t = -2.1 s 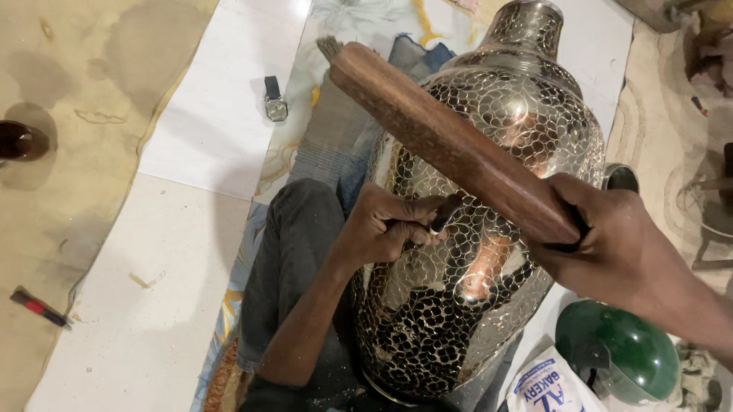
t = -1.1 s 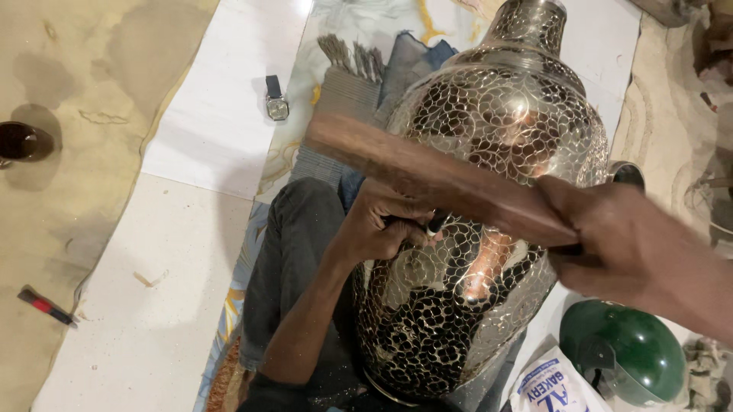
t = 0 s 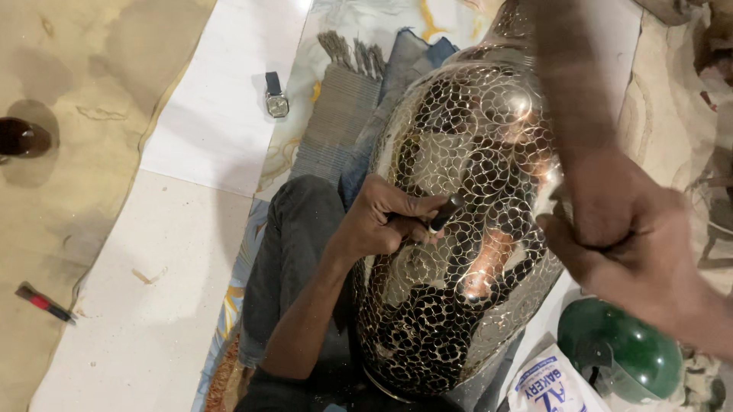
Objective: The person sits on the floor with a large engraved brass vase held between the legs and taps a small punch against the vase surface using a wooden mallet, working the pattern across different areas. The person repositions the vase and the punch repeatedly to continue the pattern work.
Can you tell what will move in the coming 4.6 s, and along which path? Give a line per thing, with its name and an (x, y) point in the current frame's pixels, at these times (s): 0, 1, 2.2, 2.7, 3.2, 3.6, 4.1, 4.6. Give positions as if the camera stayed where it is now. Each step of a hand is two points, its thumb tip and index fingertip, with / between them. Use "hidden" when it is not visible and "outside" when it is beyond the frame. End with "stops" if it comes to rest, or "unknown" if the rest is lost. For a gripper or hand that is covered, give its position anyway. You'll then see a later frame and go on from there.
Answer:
large engraved brass vase: (481, 209) (481, 209) (481, 209) (481, 209) (481, 209) (481, 209) (481, 209) (458, 207)
wooden mallet stick: (576, 109) (475, 137) (527, 124) (469, 184) (678, 272) (515, 333) (554, 334) (518, 341)
small dark metal punch: (444, 213) (447, 212) (450, 217) (447, 222) (327, 160) (253, 209) (274, 241) (350, 116)
left hand: (414, 221)/(437, 202) (423, 221)/(444, 207) (415, 216)/(445, 205) (416, 212)/(448, 212) (342, 184)/(329, 155) (274, 221)/(266, 205) (276, 238)/(286, 226) (362, 94)/(374, 101)
right hand: (560, 235)/(570, 220) (564, 254)/(557, 220) (558, 258)/(563, 232) (559, 259)/(557, 241) (566, 294)/(577, 299) (487, 332)/(483, 339) (524, 356)/(523, 349) (500, 362)/(495, 354)

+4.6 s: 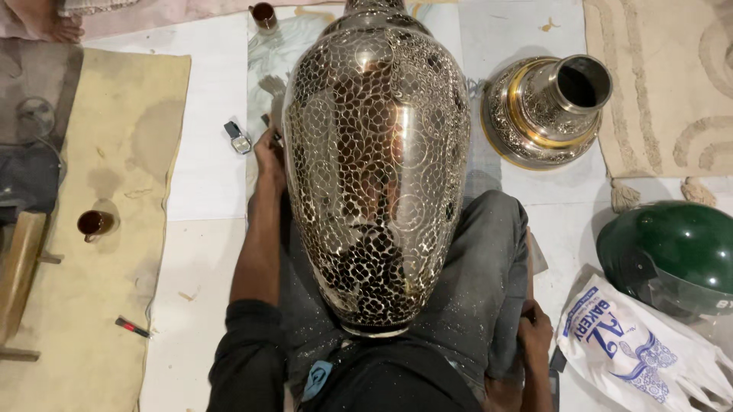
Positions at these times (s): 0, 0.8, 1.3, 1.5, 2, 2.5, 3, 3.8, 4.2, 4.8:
large engraved brass vase: (376, 160) (382, 165) (379, 172) (380, 171) (383, 171) (389, 173) (380, 171) (380, 176) (377, 176) (372, 169)
small dark metal punch: (270, 126) (282, 117) (289, 112) (284, 115) (283, 115) (282, 116) (281, 117) hidden hidden (262, 141)
left hand: (270, 107)/(285, 108) (349, 104)/(358, 99) (298, 102)/(303, 89) (285, 108)/(305, 100) (314, 107)/(328, 100) (322, 103)/(335, 99) (289, 105)/(301, 98) (334, 107)/(348, 104) (297, 118)/(314, 109) (276, 111)/(283, 115)
right hand: (513, 300)/(513, 296) (478, 116)/(486, 99) (488, 122)/(450, 117) (462, 120)/(450, 108) (497, 142)/(479, 125) (496, 135)/(468, 127) (460, 129)/(439, 125) (488, 144)/(453, 140) (480, 134)/(453, 126) (488, 144)/(465, 131)

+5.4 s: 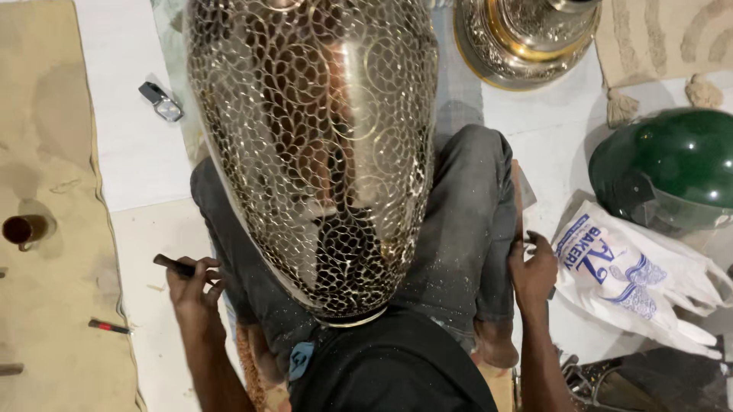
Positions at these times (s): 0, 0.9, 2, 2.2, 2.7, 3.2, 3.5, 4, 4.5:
wooden mallet stick: (518, 217) (462, 205) (356, 231) (379, 219) (376, 220) (324, 233) (380, 225) (326, 226) (356, 195)
small dark metal punch: (178, 267) (372, 222) (352, 262) (349, 269) (348, 269) (342, 276) (339, 279) hidden hidden
left hand: (203, 258)/(191, 251) (379, 225)/(378, 196) (374, 249)/(358, 236) (372, 249)/(357, 235) (361, 252)/(351, 235) (347, 256)/(344, 235) (344, 260)/(344, 241) (357, 246)/(361, 242) (361, 242)/(364, 248)
right hand: (516, 230)/(529, 221) (457, 252)/(479, 252) (503, 243)/(500, 212) (483, 255)/(507, 209) (482, 257)/(500, 208) (489, 267)/(484, 236) (482, 251)/(491, 209) (483, 251)/(480, 231) (477, 240)/(484, 216)

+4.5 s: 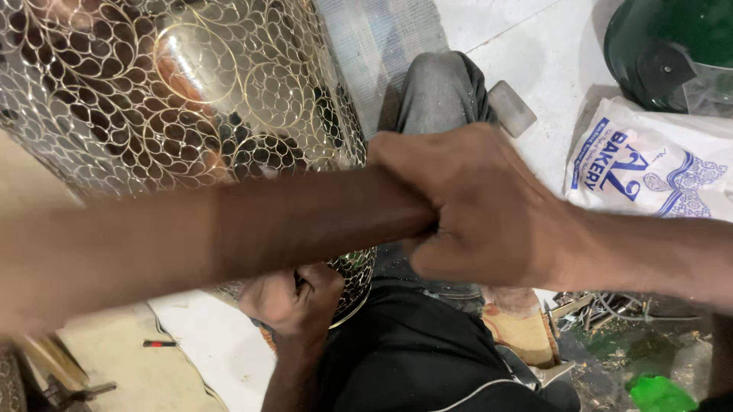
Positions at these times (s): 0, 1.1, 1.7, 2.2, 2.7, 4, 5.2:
wooden mallet stick: (212, 237) (224, 246) (258, 216) (273, 215) (357, 93) (216, 261) (219, 252)
left hand: (296, 248)/(303, 253) (291, 247)/(297, 229) (289, 248)/(293, 226) (292, 243)/(295, 220) (279, 245)/(263, 224) (272, 275)/(267, 269) (287, 280)/(287, 265)
right hand: (401, 234)/(402, 202) (415, 212)/(413, 189) (421, 198)/(418, 169) (430, 205)/(428, 177) (388, 198)/(397, 175) (412, 258)/(401, 220) (407, 233)/(413, 209)

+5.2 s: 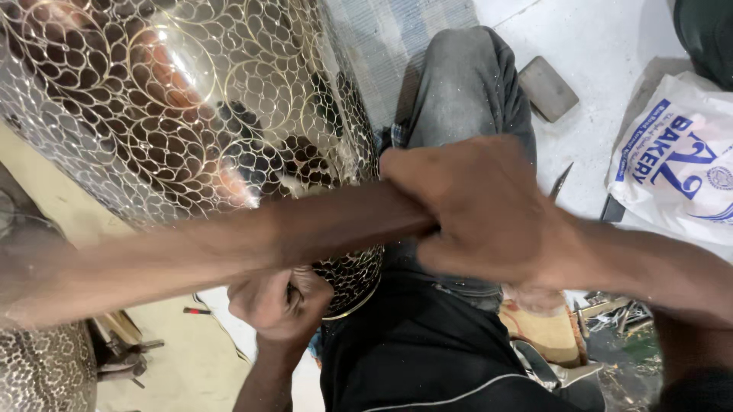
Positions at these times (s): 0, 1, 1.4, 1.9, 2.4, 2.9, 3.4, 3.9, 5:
wooden mallet stick: (223, 248) (276, 207) (285, 197) (309, 214) (322, 196) (326, 198) (335, 196) (324, 174) (326, 178)
left hand: (299, 269)/(299, 255) (299, 269)/(309, 232) (301, 265)/(309, 226) (307, 267)/(316, 225) (299, 263)/(315, 217) (302, 260)/(318, 216) (300, 264)/(312, 233) (300, 262)/(308, 230) (297, 255)/(299, 213)
right hand: (417, 232)/(423, 207) (446, 227)/(432, 198) (451, 234)/(444, 208) (447, 222)/(440, 196) (456, 215)/(447, 191) (453, 216)/(444, 198) (463, 216)/(453, 186) (442, 217)/(437, 190) (447, 203)/(436, 172)

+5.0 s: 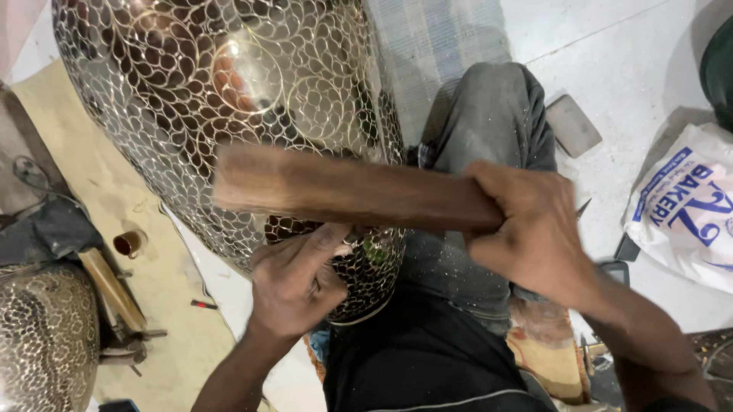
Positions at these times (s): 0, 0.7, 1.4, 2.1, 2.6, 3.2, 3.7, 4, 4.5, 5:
wooden mallet stick: (361, 192) (366, 207) (442, 156) (471, 157) (499, 148) (392, 195) (283, 229) (201, 316) (265, 277) (240, 270)
small dark metal punch: hidden hidden (371, 227) (375, 226) (278, 229) (295, 236) (305, 287) (310, 244) hidden hidden
left hand: (326, 262)/(336, 222) (325, 266)/(347, 218) (320, 261)/(359, 215) (321, 264)/(354, 222) (294, 231)/(284, 208) (318, 238)/(281, 221) (301, 247)/(287, 244) (323, 251)/(307, 244) (329, 242)/(310, 233) (331, 242)/(308, 231)
right hand: (474, 227)/(467, 196) (471, 246)/(456, 207) (454, 222)/(454, 200) (442, 222)/(452, 220) (445, 233)/(456, 220) (440, 253)/(443, 223) (455, 269)/(433, 198) (409, 287)/(363, 233) (411, 250)/(423, 220) (393, 228)/(405, 205)

